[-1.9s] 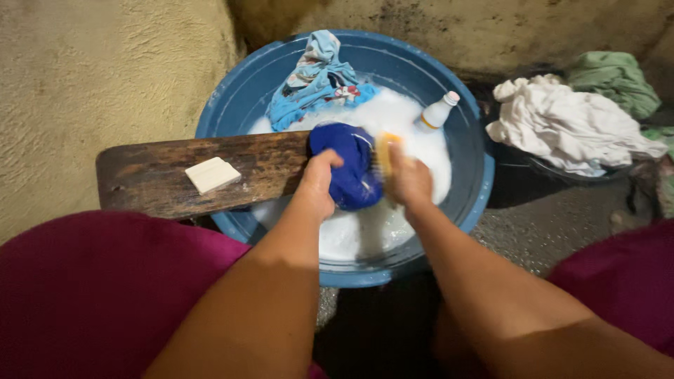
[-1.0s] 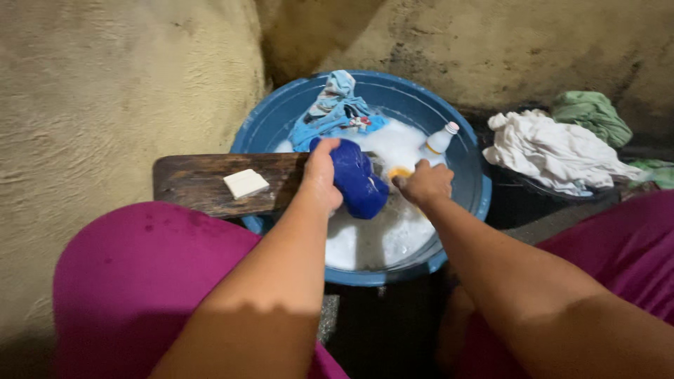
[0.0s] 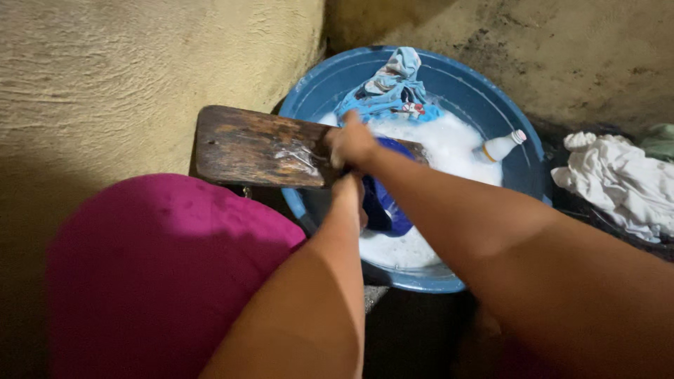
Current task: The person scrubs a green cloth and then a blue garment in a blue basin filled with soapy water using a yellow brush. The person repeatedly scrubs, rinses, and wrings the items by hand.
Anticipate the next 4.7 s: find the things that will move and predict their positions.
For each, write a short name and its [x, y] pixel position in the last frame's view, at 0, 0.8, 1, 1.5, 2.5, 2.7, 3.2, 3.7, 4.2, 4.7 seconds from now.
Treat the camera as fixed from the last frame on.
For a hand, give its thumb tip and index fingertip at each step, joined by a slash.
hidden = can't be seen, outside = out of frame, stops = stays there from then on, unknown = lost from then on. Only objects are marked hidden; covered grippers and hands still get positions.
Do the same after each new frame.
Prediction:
blue baseball cap: [388, 195] [402, 189] [389, 190] [417, 174] [392, 174] [374, 152] [369, 156] [395, 186] [387, 202] [390, 195]
white bar of soap: [349, 178] [452, 217] [404, 182] hidden hidden [413, 168] [394, 168] [450, 190] [303, 146] [315, 153]
left hand: [364, 171]/[362, 177] [382, 166]/[392, 168] [384, 155]/[396, 159] [369, 143]/[392, 147] [389, 137]/[407, 150] [395, 151]/[416, 160] [384, 164]/[402, 170] [405, 198]/[403, 197] [389, 186]/[392, 197] [369, 185]/[367, 183]
right hand: [330, 136]/[344, 118] [476, 189]/[457, 201] [404, 150]/[399, 161] [380, 157]/[388, 149] [428, 165]/[413, 161] [403, 165]/[413, 164] [380, 176]/[393, 168] [466, 166]/[461, 180] [330, 124]/[324, 132] [405, 161]/[398, 164]

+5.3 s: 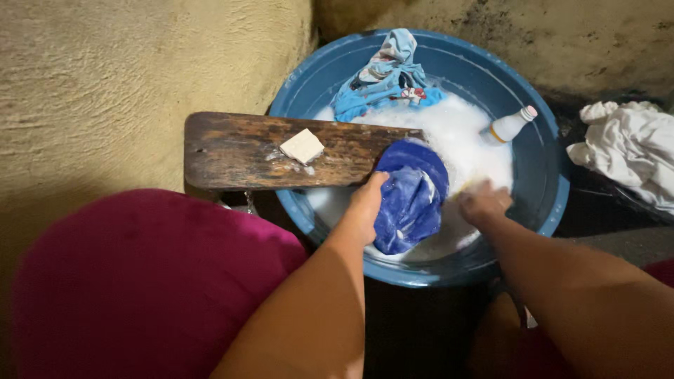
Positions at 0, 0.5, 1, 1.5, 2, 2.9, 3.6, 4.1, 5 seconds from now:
blue baseball cap: [409, 196] [419, 208] [413, 221] [458, 221] [489, 224] [491, 233] [469, 204] [455, 207] [472, 214]
yellow scrub brush: [463, 193] [455, 180] [440, 158] [496, 141] [545, 165] hidden [619, 182] [560, 167] [571, 169]
left hand: [385, 172]/[393, 184] [418, 198]/[418, 206] [422, 164]/[433, 177] [477, 124]/[504, 144] [494, 133]/[526, 152] [489, 132]/[522, 134] [456, 122]/[486, 121] [485, 143]/[484, 137] [491, 178]/[509, 140]
right hand: [457, 195]/[468, 184] [494, 173]/[482, 185] [448, 144]/[439, 168] [477, 133]/[495, 156] [504, 133]/[523, 150] [481, 108]/[471, 127] [488, 93]/[491, 112] [552, 81]/[537, 111] [529, 75]/[523, 91]

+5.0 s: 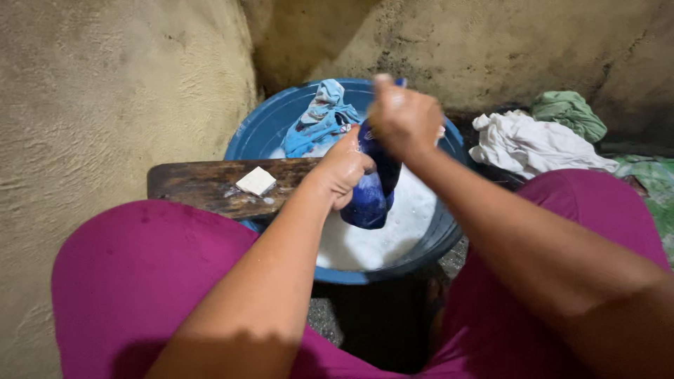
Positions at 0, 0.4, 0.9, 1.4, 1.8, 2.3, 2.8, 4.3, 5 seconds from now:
blue baseball cap: [373, 184] [376, 140] [372, 180] [377, 195] [378, 194] [369, 184] [366, 204] [362, 188] [366, 183]
yellow scrub brush: [413, 134] [417, 134] [398, 134] [406, 136] [410, 136] [378, 135] [373, 131] [357, 133] [382, 150]
left hand: [376, 155]/[384, 127] [359, 135]/[374, 112] [364, 119]/[387, 141] [359, 121]/[388, 131] [357, 123]/[388, 136] [329, 111]/[371, 119] [356, 155]/[367, 161] [354, 146]/[368, 145] [355, 142]/[363, 145]
right hand: [372, 80]/[378, 92] [419, 60]/[398, 94] [361, 75]/[383, 70] [339, 122]/[347, 123] [341, 121]/[346, 115] [353, 100]/[353, 123] [366, 101]/[372, 115] [355, 93]/[355, 110] [355, 106]/[355, 108]

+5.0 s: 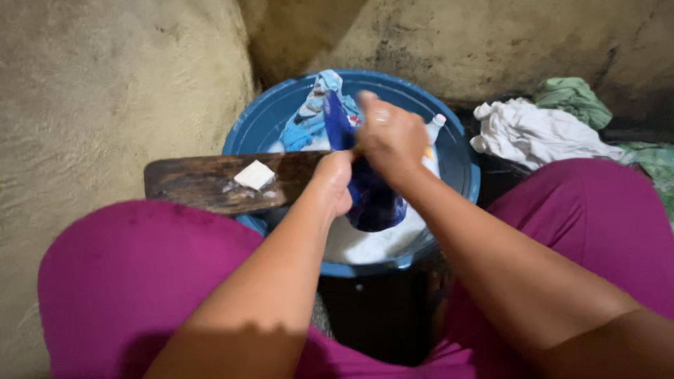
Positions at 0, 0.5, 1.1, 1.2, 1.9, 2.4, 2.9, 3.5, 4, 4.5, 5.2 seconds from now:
blue baseball cap: [369, 183] [380, 205] [362, 160] [358, 150] [304, 162] [336, 178] [331, 180] [358, 166] [315, 188] [305, 185] [362, 180]
yellow scrub brush: [384, 151] [399, 149] [426, 156] [406, 159] [400, 193] [397, 210] [382, 228] [380, 140] [356, 144] [343, 151] [425, 178]
left hand: [357, 142]/[365, 145] [340, 124]/[374, 130] [332, 115]/[369, 124] [323, 105]/[358, 116] [341, 136]/[372, 145] [329, 144]/[345, 146] [319, 145]/[336, 147] [352, 136]/[379, 138] [351, 137]/[382, 138] [348, 132]/[373, 136] [353, 138]/[383, 137]
right hand: [356, 106]/[356, 109] [342, 116]/[348, 125] [379, 112]/[380, 125] [411, 102]/[407, 128] [349, 121]/[348, 143] [415, 163]/[396, 179] [397, 193]/[382, 209] [374, 109]/[377, 130] [367, 111]/[373, 134] [365, 129]/[372, 141] [375, 112]/[377, 136]

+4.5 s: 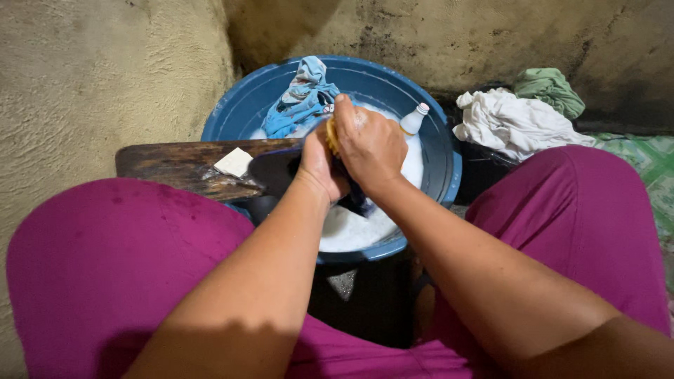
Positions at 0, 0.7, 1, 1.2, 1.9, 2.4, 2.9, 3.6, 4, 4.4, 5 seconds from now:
blue baseball cap: [295, 171] [353, 166] [355, 182] [355, 203] [357, 173] [355, 199] [360, 177] [360, 176] [359, 170] [349, 152] [343, 174]
yellow scrub brush: [334, 136] [416, 163] [374, 150] [337, 139] [392, 147] [338, 138] [420, 163] [363, 137] [361, 138] [366, 159] [376, 160]
left hand: [339, 117]/[364, 121] [344, 123]/[374, 123] [340, 120]/[376, 121] [339, 123]/[375, 126] [342, 127]/[365, 128] [341, 122]/[360, 127] [342, 126]/[362, 126] [347, 126]/[376, 131] [343, 122]/[372, 126] [329, 118]/[356, 119] [329, 124]/[354, 128]
right hand: [356, 113]/[363, 127] [367, 95]/[368, 120] [359, 106]/[364, 120] [353, 98]/[353, 121] [399, 112]/[399, 129] [353, 109]/[358, 123] [382, 110]/[385, 120] [370, 100]/[369, 121] [367, 103]/[372, 128] [356, 126]/[360, 138] [380, 111]/[376, 141]

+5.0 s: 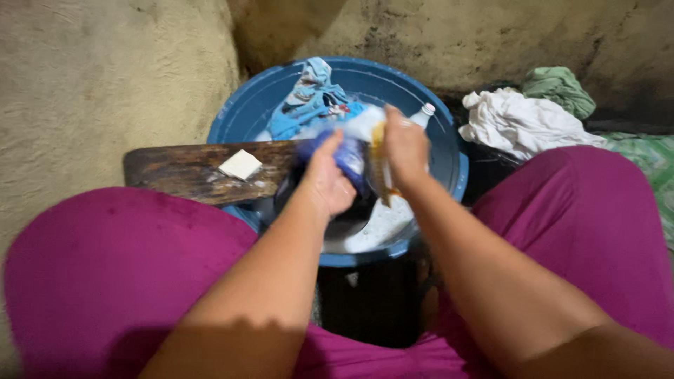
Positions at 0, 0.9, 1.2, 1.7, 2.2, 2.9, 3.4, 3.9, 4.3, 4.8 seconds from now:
blue baseball cap: [348, 174] [354, 209] [359, 171] [355, 147] [361, 198] [363, 171] [357, 171] [361, 214] [361, 220] [364, 176]
yellow scrub brush: [380, 160] [334, 117] [373, 141] [392, 152] [360, 137] [378, 126] [402, 162] [315, 143] [312, 142] [404, 157]
left hand: [334, 124]/[358, 127] [352, 129]/[374, 132] [341, 124]/[370, 125] [321, 99]/[349, 104] [341, 117]/[374, 122] [351, 121]/[375, 127] [337, 122]/[361, 124] [354, 128]/[363, 126] [353, 122]/[371, 132] [354, 123]/[372, 140]
right hand: [384, 110]/[381, 141] [348, 91]/[348, 115] [373, 102]/[375, 125] [403, 99]/[398, 128] [366, 99]/[361, 109] [378, 85]/[388, 116] [410, 109]/[413, 130] [334, 108]/[336, 127] [335, 109]/[335, 123] [416, 108]/[411, 124]

